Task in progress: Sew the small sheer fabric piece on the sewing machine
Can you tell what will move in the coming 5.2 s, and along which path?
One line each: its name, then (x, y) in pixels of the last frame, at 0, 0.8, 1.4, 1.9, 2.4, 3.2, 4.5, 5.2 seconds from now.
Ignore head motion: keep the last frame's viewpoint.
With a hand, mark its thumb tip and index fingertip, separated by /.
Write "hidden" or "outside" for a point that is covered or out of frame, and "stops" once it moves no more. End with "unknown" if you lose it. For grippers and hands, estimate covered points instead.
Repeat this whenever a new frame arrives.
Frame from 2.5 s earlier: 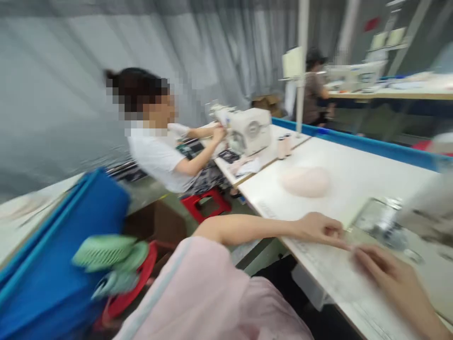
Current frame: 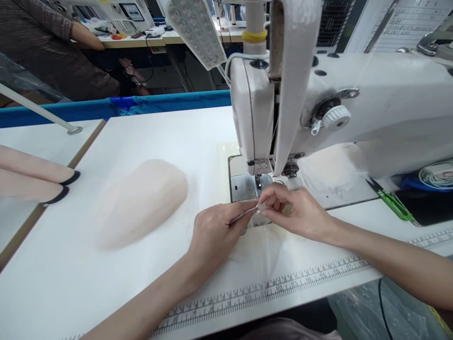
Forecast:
small sheer pale pink fabric piece: (260, 227) (259, 233) (261, 215) (268, 209) (264, 207) (264, 205) (264, 214) (261, 196)
left hand: (251, 208)/(257, 207) (257, 216)/(259, 206) (256, 213)/(254, 201) (262, 220)/(268, 207) (265, 217)/(264, 199) (265, 212)/(263, 193) (239, 217)/(252, 221) unknown
right hand: (264, 212)/(261, 208) (272, 219)/(263, 226) (266, 201)/(265, 208) (269, 191)/(272, 194) (270, 197)/(270, 194) (270, 193)/(267, 186) (282, 212)/(276, 217) (279, 195)/(271, 198)

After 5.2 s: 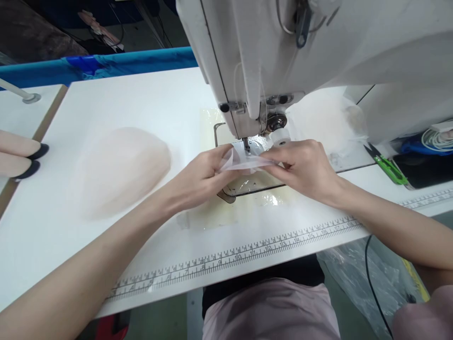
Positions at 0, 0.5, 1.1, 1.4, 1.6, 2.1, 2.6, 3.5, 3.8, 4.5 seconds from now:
small sheer pale pink fabric piece: (246, 161) (250, 187) (250, 178) (249, 172) (248, 171) (249, 166) (246, 163) (245, 162) (246, 161) (245, 165)
right hand: (266, 159)/(258, 165) (264, 183)/(263, 192) (262, 168)/(259, 176) (260, 163)/(256, 168) (260, 167)/(258, 174) (259, 171)/(260, 178) (260, 164)/(255, 168) (262, 158)/(255, 162) (263, 157)/(254, 162) (267, 160)/(254, 168)

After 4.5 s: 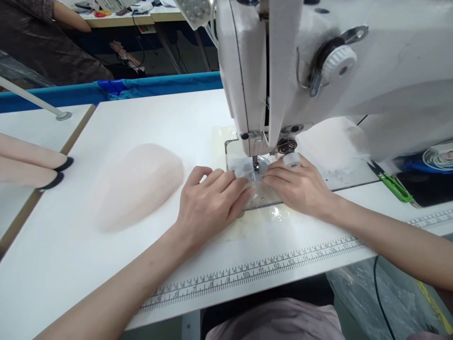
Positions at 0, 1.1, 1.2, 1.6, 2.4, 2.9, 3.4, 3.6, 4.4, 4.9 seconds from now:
left hand: (248, 189)/(248, 182) (265, 205)/(262, 179) (265, 205)/(261, 179) (265, 205)/(261, 177) (251, 203)/(261, 189) (249, 202)/(261, 187) (250, 202)/(267, 189) (249, 200)/(262, 187) (255, 197)/(260, 179) (257, 195)/(256, 175)
right hand: (276, 176)/(263, 183) (268, 180)/(262, 167) (267, 180)/(262, 167) (269, 181)/(264, 173) (271, 197)/(270, 201) (268, 196)/(269, 201) (270, 188)/(265, 191) (269, 187)/(264, 188) (271, 180)/(262, 181) (273, 179)/(262, 177)

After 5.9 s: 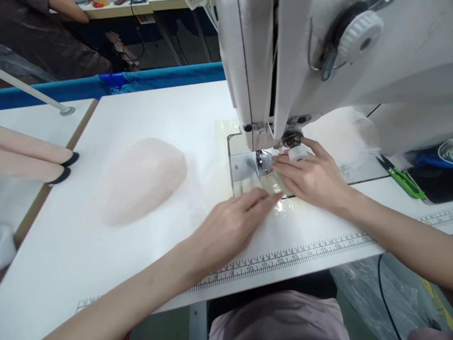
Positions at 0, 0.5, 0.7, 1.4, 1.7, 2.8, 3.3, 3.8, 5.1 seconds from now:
small sheer pale pink fabric piece: (270, 172) (259, 203) (257, 206) (255, 198) (252, 203) (251, 211) stops
left hand: (259, 202)/(271, 187) (253, 177)/(247, 187) (261, 185)/(252, 187) (254, 191)/(256, 191) (257, 193)/(251, 196) (250, 195)/(262, 192) (253, 195)/(260, 193) (253, 197)/(257, 197) (251, 196)/(261, 192)
right hand: (286, 169)/(271, 166) (264, 210)/(261, 198) (268, 204)/(263, 201) (271, 192)/(270, 184) (271, 195)/(267, 196) (271, 197)/(266, 199) (269, 198)/(264, 197) (269, 199)/(265, 198) (271, 198)/(263, 194)

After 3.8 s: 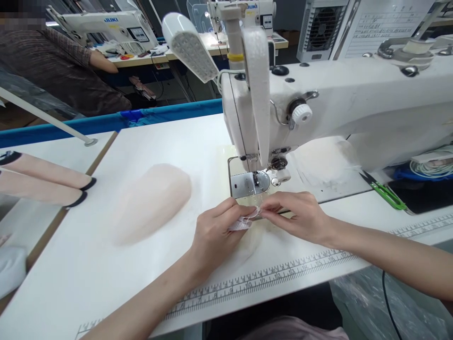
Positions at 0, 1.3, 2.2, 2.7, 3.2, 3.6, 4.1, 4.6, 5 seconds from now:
small sheer pale pink fabric piece: (247, 225) (248, 224) (248, 231) (254, 255) (252, 205) (259, 206) (260, 205) stops
left hand: (251, 214)/(254, 213) (249, 213)/(257, 209) (254, 218)/(254, 221) (263, 236)/(266, 240) (260, 210)/(251, 185) (259, 216)/(264, 202) (258, 207)/(264, 192) stops
right hand: (264, 214)/(261, 214) (266, 214)/(259, 210) (269, 222)/(262, 224) (279, 254)/(278, 253) (265, 194)/(265, 199) (264, 189)/(263, 193) (275, 197)/(266, 193) (272, 199)/(262, 194) (270, 198)/(263, 192)

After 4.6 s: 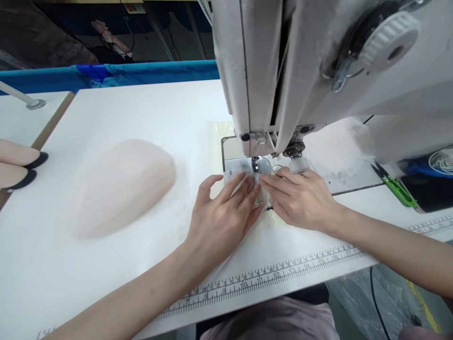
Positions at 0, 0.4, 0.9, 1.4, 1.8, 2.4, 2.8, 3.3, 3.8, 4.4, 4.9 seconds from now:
small sheer pale pink fabric piece: (260, 195) (259, 194) (260, 194) (259, 192) (258, 197) (253, 181) (259, 191) (258, 187) (257, 178) stops
left hand: (259, 201)/(264, 187) (259, 201)/(265, 186) (260, 200)/(265, 183) (259, 196)/(264, 181) (250, 216)/(252, 206) (256, 180)/(249, 197) (256, 206)/(263, 195) (253, 203)/(266, 191) (251, 194)/(263, 181) (250, 199)/(264, 188) (250, 193)/(262, 183)
right hand: (274, 191)/(262, 184) (272, 190)/(263, 181) (272, 189)/(262, 181) (274, 186)/(264, 178) (274, 185)/(264, 191) (269, 170)/(265, 173) (272, 187)/(269, 193) (272, 184)/(270, 191) (270, 178)/(264, 178) (277, 180)/(265, 180) (276, 177)/(265, 177)

